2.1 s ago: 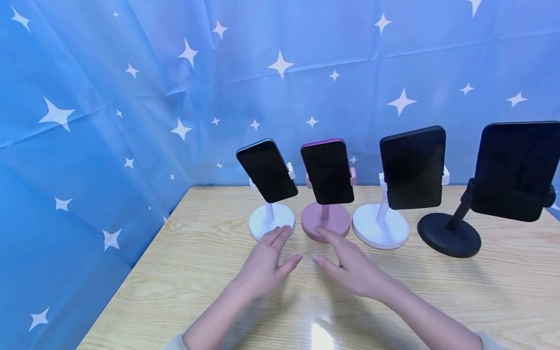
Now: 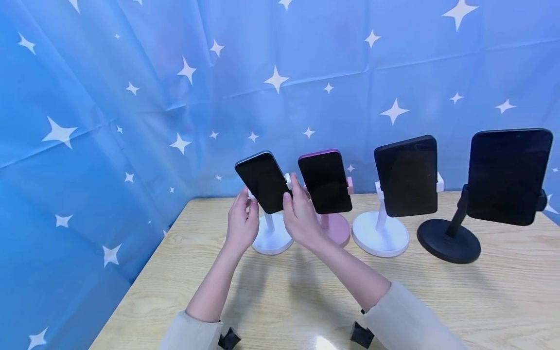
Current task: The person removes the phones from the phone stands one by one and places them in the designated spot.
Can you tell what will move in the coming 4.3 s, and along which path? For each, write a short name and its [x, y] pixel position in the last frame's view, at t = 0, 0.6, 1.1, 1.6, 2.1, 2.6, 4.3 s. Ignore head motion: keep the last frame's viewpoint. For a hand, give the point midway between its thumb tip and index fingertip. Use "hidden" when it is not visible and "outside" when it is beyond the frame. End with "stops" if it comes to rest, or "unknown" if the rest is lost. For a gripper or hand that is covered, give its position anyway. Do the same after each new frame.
smartphone with light blue edge: [263, 182] [262, 182] [262, 185] [260, 192] [263, 199] [273, 204] [371, 237]
white phone stand: [269, 220] [269, 219] [269, 221] [269, 226] [270, 236] [277, 245] [341, 277]
left hand: [260, 191] [262, 192] [263, 193] [260, 199] [261, 206] [269, 212] [355, 246]
right hand: [295, 182] [294, 180] [294, 184] [292, 192] [294, 205] [307, 209] unknown

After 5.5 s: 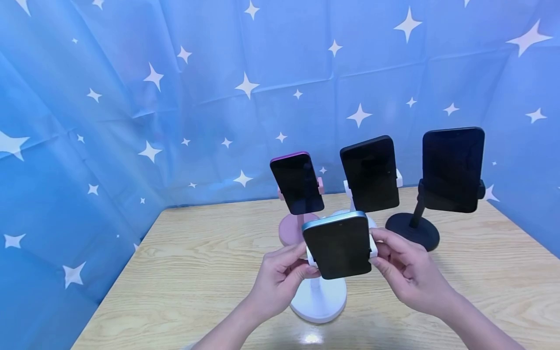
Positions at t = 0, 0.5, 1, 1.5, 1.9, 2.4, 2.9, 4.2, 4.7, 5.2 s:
left hand: [327, 255] [326, 258] [320, 245] [337, 243] [338, 243] [334, 249] [335, 249] [335, 249] [335, 249] [332, 254]
right hand: [371, 248] [372, 247] [372, 240] [343, 243] [312, 230] [319, 225] [320, 225] [322, 231] [316, 240] unknown

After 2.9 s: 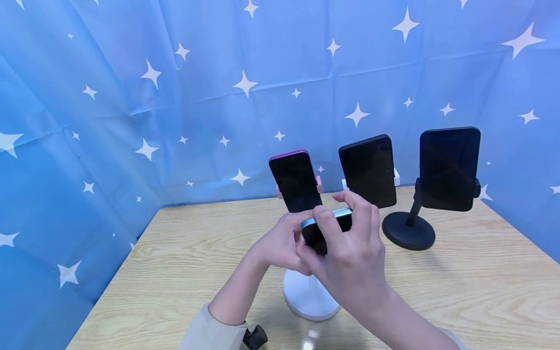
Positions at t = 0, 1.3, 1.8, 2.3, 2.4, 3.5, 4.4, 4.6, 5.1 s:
smartphone with light blue edge: [331, 240] [334, 240] [333, 244] [336, 250] [337, 252] [376, 285] [368, 301] stops
white phone stand: [313, 275] [315, 275] [314, 275] [313, 274] [313, 274] [301, 261] [246, 231] [243, 227] [240, 222]
left hand: [334, 247] [334, 247] [334, 247] [331, 252] [334, 250] [313, 241] [249, 202] [247, 198] [245, 192]
right hand: [320, 223] [322, 229] [315, 238] unknown

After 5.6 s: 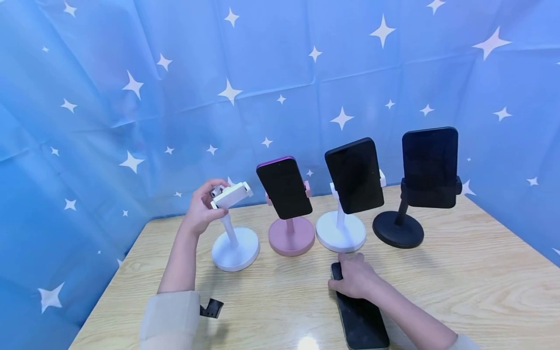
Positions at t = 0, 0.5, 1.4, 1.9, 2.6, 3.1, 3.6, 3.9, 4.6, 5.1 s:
left hand: [234, 199] [234, 203] [230, 201] [231, 199] [231, 198] [215, 203] [254, 233] [281, 241] [282, 199] [279, 188]
right hand: [343, 270] [341, 275] [340, 277] [339, 277] [340, 281] [337, 279] [323, 274] [318, 249] [319, 197] [313, 185]

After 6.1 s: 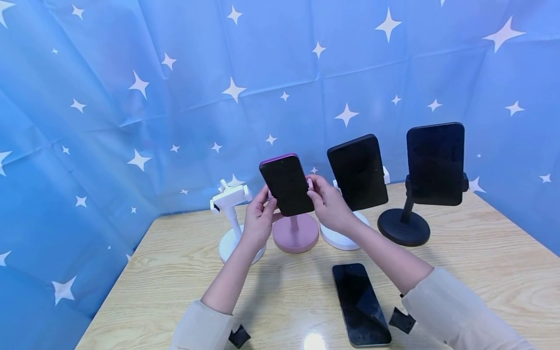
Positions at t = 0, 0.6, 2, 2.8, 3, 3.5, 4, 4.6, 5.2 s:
smartphone with purple edge: [286, 185] [287, 192] [296, 241] [296, 244] [296, 244] [294, 244] [291, 240] stops
pink phone stand: [294, 223] [294, 230] [301, 279] [300, 280] [300, 280] [297, 278] stops
left hand: [283, 188] [283, 195] [289, 251] [289, 254] [287, 253] [292, 239] [305, 241] [308, 242] [300, 245]
right hand: [314, 186] [314, 194] [329, 243] [329, 245] [329, 244] [292, 234] [269, 234] [274, 228] [276, 231]

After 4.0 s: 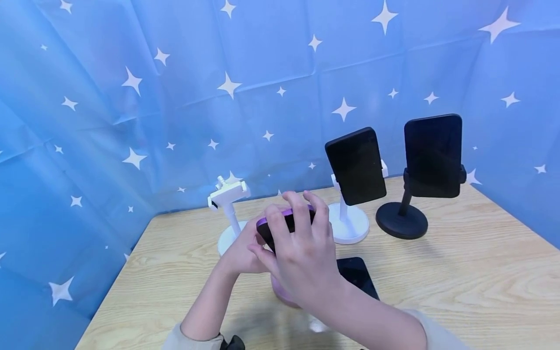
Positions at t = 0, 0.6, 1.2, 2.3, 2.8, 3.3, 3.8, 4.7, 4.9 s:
smartphone with purple edge: [290, 236] [289, 234] [292, 234] [291, 243] [294, 250] [294, 253] [325, 259] [407, 289] [406, 289]
pink phone stand: [294, 274] [294, 274] [295, 274] [294, 274] [294, 273] [293, 274] [292, 265] [292, 221] [290, 220]
left hand: [304, 237] [306, 237] [299, 241] [298, 243] [298, 249] [299, 249] [299, 242] [302, 199] [304, 197]
right hand: [267, 230] [273, 224] [275, 227] [276, 232] [278, 228] [278, 228] [306, 223] [383, 254] [382, 255]

